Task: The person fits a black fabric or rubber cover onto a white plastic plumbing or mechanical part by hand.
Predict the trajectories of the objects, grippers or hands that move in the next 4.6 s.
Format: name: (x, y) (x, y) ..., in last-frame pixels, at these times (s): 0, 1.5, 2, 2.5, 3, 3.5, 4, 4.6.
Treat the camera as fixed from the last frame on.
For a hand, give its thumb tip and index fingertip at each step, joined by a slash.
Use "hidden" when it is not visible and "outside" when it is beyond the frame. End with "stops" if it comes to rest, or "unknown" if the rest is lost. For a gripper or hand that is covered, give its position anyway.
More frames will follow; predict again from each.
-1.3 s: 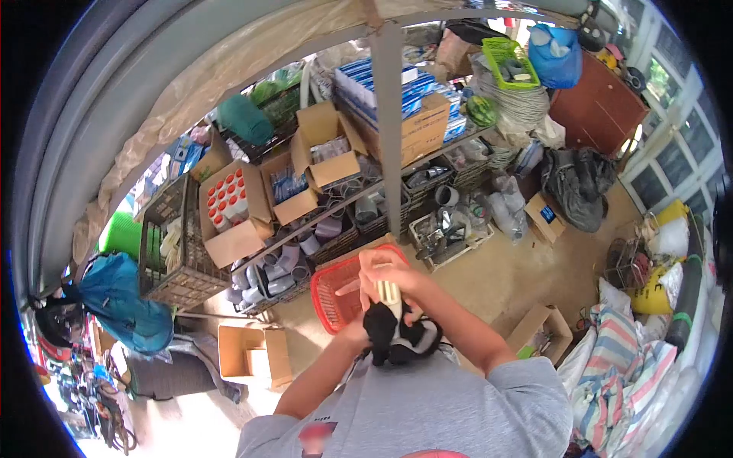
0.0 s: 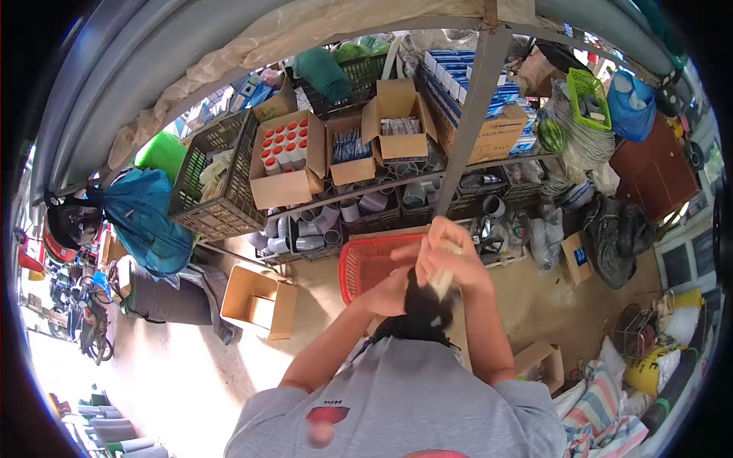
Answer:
cream slotted plastic foot valve: (443, 270) (375, 257) (323, 272) (315, 269) (325, 271) (344, 245) (359, 252) (370, 273)
black fabric cloth: (425, 307) (369, 282) (323, 311) (317, 308) (316, 303) (325, 283) (317, 291) (344, 312)
left hand: (437, 297)/(435, 267) (379, 288)/(366, 253) (330, 305)/(341, 279) (321, 299)/(333, 272) (296, 271)/(322, 254) (337, 281)/(314, 248) (320, 283)/(341, 264) (353, 311)/(377, 286)
right hand: (429, 242)/(441, 244) (354, 240)/(365, 241) (335, 260)/(338, 222) (327, 270)/(320, 229) (325, 252)/(319, 220) (353, 234)/(356, 202) (382, 244)/(388, 197) (366, 285)/(364, 235)

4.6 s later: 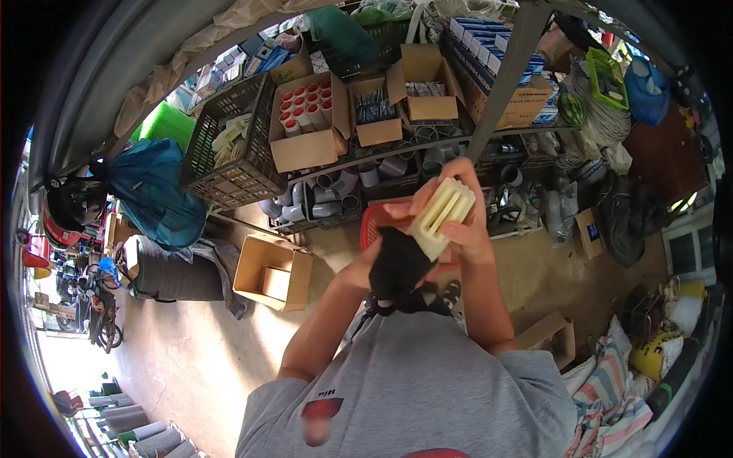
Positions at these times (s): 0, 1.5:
cream slotted plastic foot valve: (438, 223) (423, 234)
black fabric cloth: (400, 269) (435, 196)
left hand: (412, 267)/(432, 241) (425, 233)/(438, 174)
right hand: (448, 231)/(439, 178) (437, 191)/(405, 176)

